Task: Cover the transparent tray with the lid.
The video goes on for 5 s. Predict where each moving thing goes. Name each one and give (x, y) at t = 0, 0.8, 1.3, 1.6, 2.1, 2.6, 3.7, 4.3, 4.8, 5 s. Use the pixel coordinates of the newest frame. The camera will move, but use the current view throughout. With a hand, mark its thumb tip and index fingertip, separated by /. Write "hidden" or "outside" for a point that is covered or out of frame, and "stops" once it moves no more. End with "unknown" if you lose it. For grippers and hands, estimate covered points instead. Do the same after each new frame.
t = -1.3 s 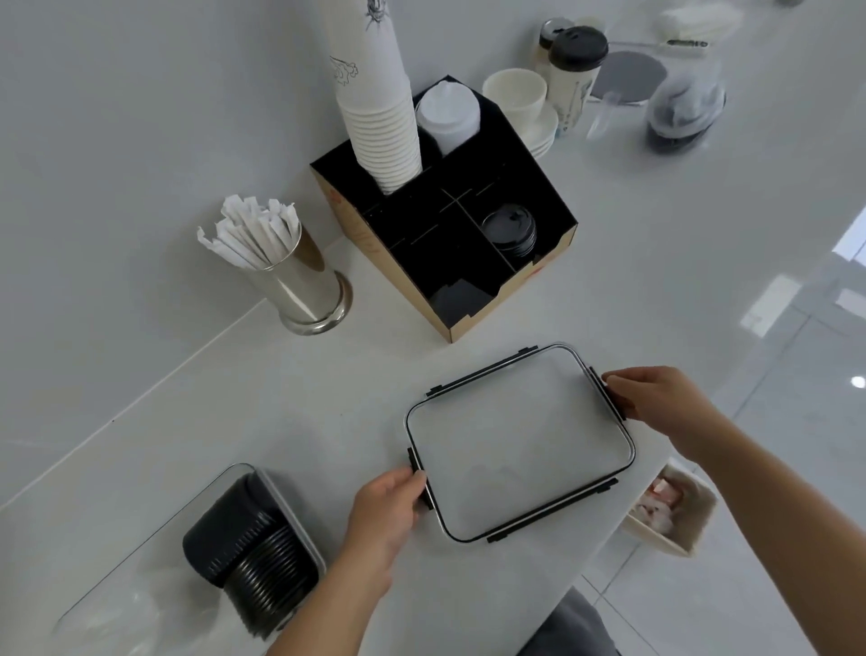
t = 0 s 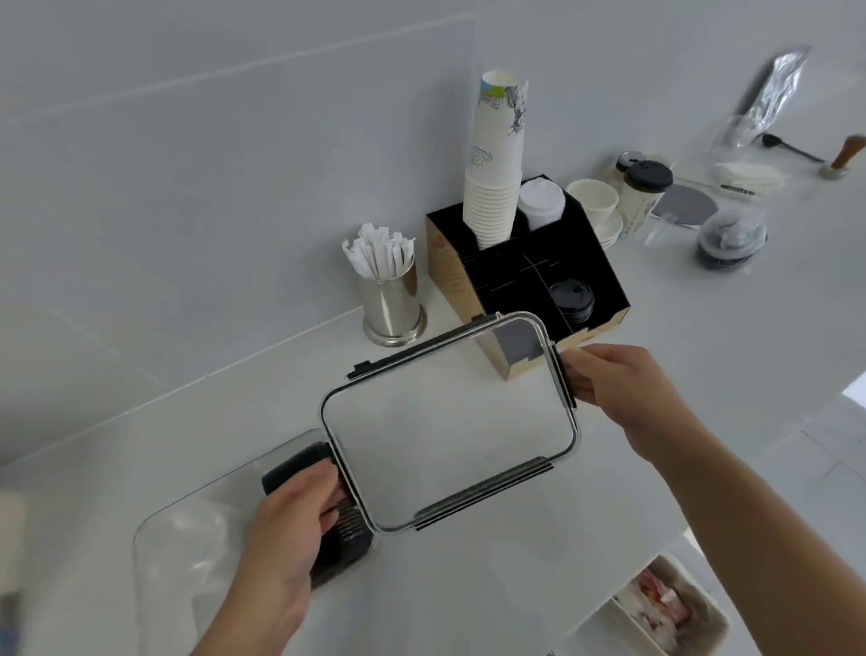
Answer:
transparent rectangular lid with black clips: (449, 421) (220, 510) (185, 557) (209, 549) (235, 541) (243, 542) (249, 543) (257, 540) (252, 540) (249, 542)
left hand: (344, 473)/(360, 470) outside/(6, 605) outside (52, 624)/(37, 615) (122, 602)/(96, 593) (131, 602)/(110, 598) (141, 605)/(112, 606) (138, 599)/(97, 594) (134, 607)/(129, 596) (136, 607)/(130, 599)
right hand: (566, 356)/(567, 380) (370, 391)/(374, 407) (317, 455)/(308, 450) (331, 468)/(315, 460) (333, 475)/(337, 466) (344, 480)/(341, 466) (343, 483)/(354, 467) (345, 481)/(358, 451) (344, 480)/(345, 477) (345, 481)/(342, 481)

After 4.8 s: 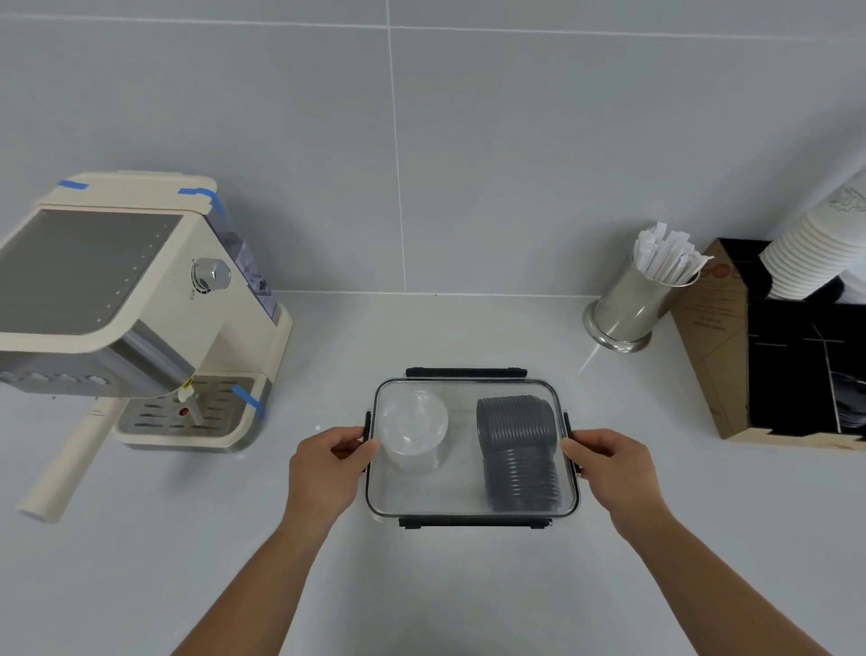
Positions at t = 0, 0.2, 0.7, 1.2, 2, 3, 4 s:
left hand: (376, 442)/(369, 432) (376, 443)/(376, 435) (376, 441)/(368, 432) (422, 487)/(418, 450) (433, 530)/(424, 470) (406, 487)/(382, 434) (378, 451)/(378, 424)
right hand: (562, 444)/(563, 441) (562, 445)/(560, 443) (563, 438)/(564, 427) (518, 408)/(510, 380) (501, 377)/(495, 375) (556, 427)/(540, 402) (570, 464)/(554, 435)

